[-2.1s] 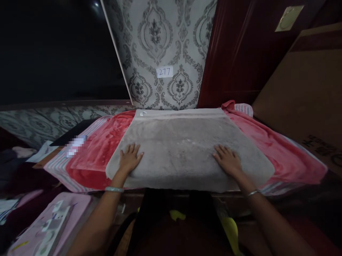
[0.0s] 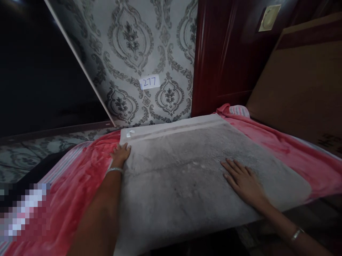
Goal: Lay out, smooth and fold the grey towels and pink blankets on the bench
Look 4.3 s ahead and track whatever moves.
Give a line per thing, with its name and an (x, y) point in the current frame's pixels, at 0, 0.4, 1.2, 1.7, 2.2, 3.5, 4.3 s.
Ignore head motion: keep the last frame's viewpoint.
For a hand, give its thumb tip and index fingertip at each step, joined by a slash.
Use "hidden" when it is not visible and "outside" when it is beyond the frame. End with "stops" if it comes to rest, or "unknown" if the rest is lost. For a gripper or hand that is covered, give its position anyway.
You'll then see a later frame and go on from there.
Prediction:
grey towel: (188, 168) (185, 166) (189, 171) (189, 171) (189, 171) (189, 171) (203, 176)
left hand: (129, 146)/(127, 144) (122, 143)/(123, 141) (177, 162)/(178, 151) (167, 166)/(165, 156) (168, 167)/(165, 156) (120, 183)/(112, 175) (106, 191)/(103, 182)
right hand: (224, 175)/(220, 164) (225, 175)/(220, 164) (223, 171)/(220, 160) (242, 159)/(238, 150) (240, 163)/(238, 153) (240, 167)/(237, 157) (241, 169)/(236, 159)

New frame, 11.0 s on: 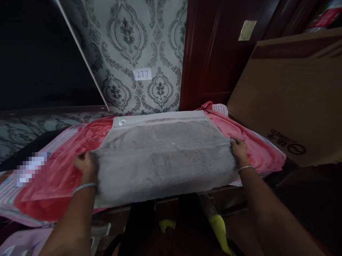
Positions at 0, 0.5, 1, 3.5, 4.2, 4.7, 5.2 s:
grey towel: (165, 151) (164, 150) (165, 149) (179, 149) (174, 151) (166, 150) (162, 149)
left hand: (89, 154)/(85, 155) (148, 149)/(149, 142) (152, 154)/(153, 149) (98, 158)/(100, 153) (99, 156)/(98, 161) (146, 155)/(148, 149) (146, 153)/(148, 149)
right hand: (231, 141)/(229, 138) (178, 147)/(175, 140) (172, 152)/(168, 147) (164, 153)/(161, 151) (164, 151)/(163, 152) (163, 151)/(161, 150) (189, 145)/(187, 144)

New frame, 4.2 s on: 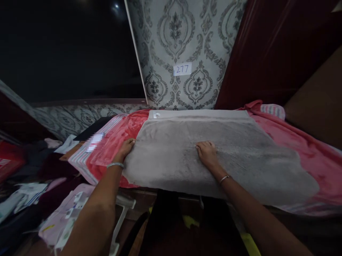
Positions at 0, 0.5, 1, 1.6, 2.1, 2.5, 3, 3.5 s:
grey towel: (203, 149) (197, 146) (194, 144) (199, 143) (200, 142) (201, 144) (199, 146) (198, 145)
left hand: (138, 139)/(136, 144) (178, 147)/(179, 141) (177, 145)/(180, 141) (177, 145)/(178, 143) stops
right hand: (197, 146)/(194, 147) (195, 146)/(193, 144) (226, 145)/(222, 144) (285, 149)/(282, 143) (277, 136)/(270, 132) (258, 126)/(254, 125) (254, 123)/(254, 125) (243, 125)/(243, 121)

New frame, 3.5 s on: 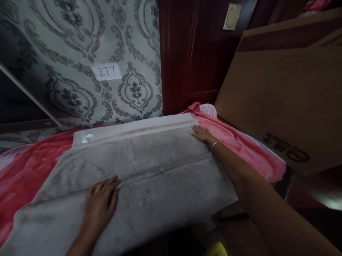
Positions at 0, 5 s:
left hand: (116, 190)/(120, 183) (108, 155)/(103, 148)

